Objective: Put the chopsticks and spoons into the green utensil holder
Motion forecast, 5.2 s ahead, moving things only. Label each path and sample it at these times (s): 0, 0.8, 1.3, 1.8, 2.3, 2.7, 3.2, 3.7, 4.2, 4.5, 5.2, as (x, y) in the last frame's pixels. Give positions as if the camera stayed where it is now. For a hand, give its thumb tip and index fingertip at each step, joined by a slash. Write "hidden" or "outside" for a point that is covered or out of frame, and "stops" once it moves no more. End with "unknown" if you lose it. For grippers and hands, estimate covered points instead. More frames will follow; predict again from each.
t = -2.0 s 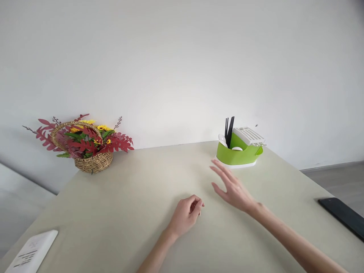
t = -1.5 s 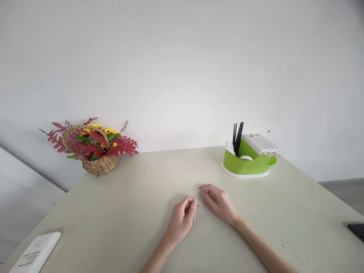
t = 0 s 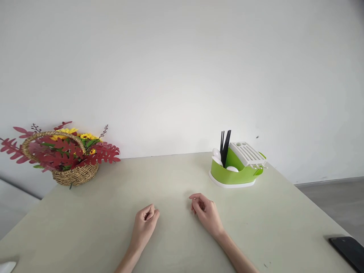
left hand: (157, 213)/(145, 219) (161, 219)/(149, 223) (161, 221)/(150, 224) (162, 221)/(152, 224) (162, 222)/(153, 225) stops
right hand: (194, 200)/(190, 202) (194, 201)/(190, 203) (193, 203)/(190, 204) (193, 204)/(189, 204) (193, 204)/(189, 204) (193, 204)/(189, 204) (193, 204)/(189, 205) (193, 205)/(189, 205) (193, 204)/(189, 204) (197, 199)/(194, 200) (261, 194)/(262, 196)

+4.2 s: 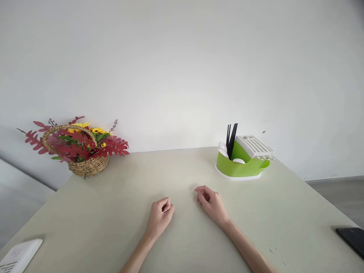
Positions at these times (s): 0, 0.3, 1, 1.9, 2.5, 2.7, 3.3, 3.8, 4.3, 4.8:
green utensil holder: (242, 164) (242, 164) (242, 164) (243, 164) (243, 164) (242, 164) (242, 163) (241, 164) (231, 163) (206, 172)
right hand: (199, 192)/(195, 193) (203, 187)/(200, 189) (267, 183)/(268, 186) (273, 181)/(271, 167) (266, 179)/(267, 168) (265, 179)/(266, 167) (246, 172)/(258, 165) (244, 178)/(257, 167) (239, 177)/(246, 167) (219, 183)/(220, 175)

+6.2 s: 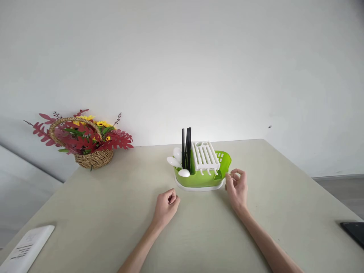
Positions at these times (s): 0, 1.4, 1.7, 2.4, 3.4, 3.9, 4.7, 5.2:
bunch of black chopsticks: (187, 150) hidden hidden (194, 135) (99, 235) (102, 235) (117, 230) (120, 233)
right hand: (227, 173)/(230, 174) (228, 171)/(228, 176) (227, 171)/(227, 176) (227, 172)/(227, 176) (226, 176)/(227, 180) stops

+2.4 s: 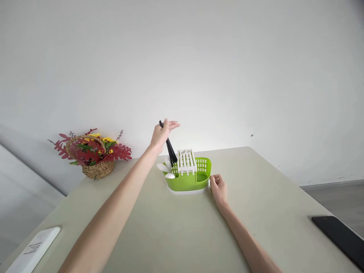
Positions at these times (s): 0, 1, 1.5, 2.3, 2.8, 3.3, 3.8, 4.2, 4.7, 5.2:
bunch of black chopsticks: (169, 145) (100, 221) (103, 229) (115, 230) (117, 233) (105, 236) (99, 234) stops
left hand: (170, 115)/(179, 125) (121, 179)/(129, 189) (125, 181)/(128, 184) (132, 187)/(133, 189) (132, 190)/(133, 188) (132, 193)/(133, 191) (144, 175)/(145, 169) (174, 177)/(171, 161) (179, 180)/(178, 162) (175, 178)/(173, 175)

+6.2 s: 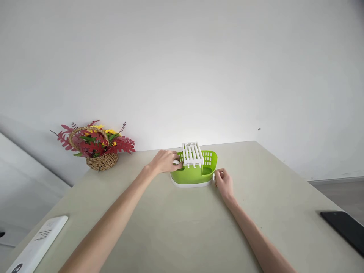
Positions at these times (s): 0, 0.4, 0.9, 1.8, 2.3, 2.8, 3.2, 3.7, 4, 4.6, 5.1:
bunch of white spoons: (176, 162) (175, 160) (173, 151) (155, 144) (128, 174) (126, 207) (130, 207) (134, 209) (136, 211) (135, 214) (133, 217)
left hand: (180, 162)/(177, 165) (179, 155)/(175, 161) (175, 139)/(171, 147) (151, 126)/(147, 136) (136, 150)/(129, 159) (146, 180)/(138, 188) (148, 183)/(142, 192) (150, 185)/(142, 193) (152, 189)/(147, 195) (156, 191)/(147, 197) (158, 191)/(151, 195)

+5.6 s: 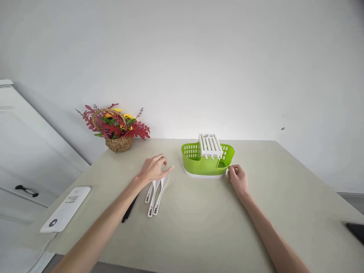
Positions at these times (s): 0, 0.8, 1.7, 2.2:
green utensil holder: (208, 159) (203, 154) (157, 149) (155, 148)
left hand: (172, 167)/(167, 166) (213, 147)/(211, 135) (159, 140)/(159, 130) (199, 204)/(200, 207)

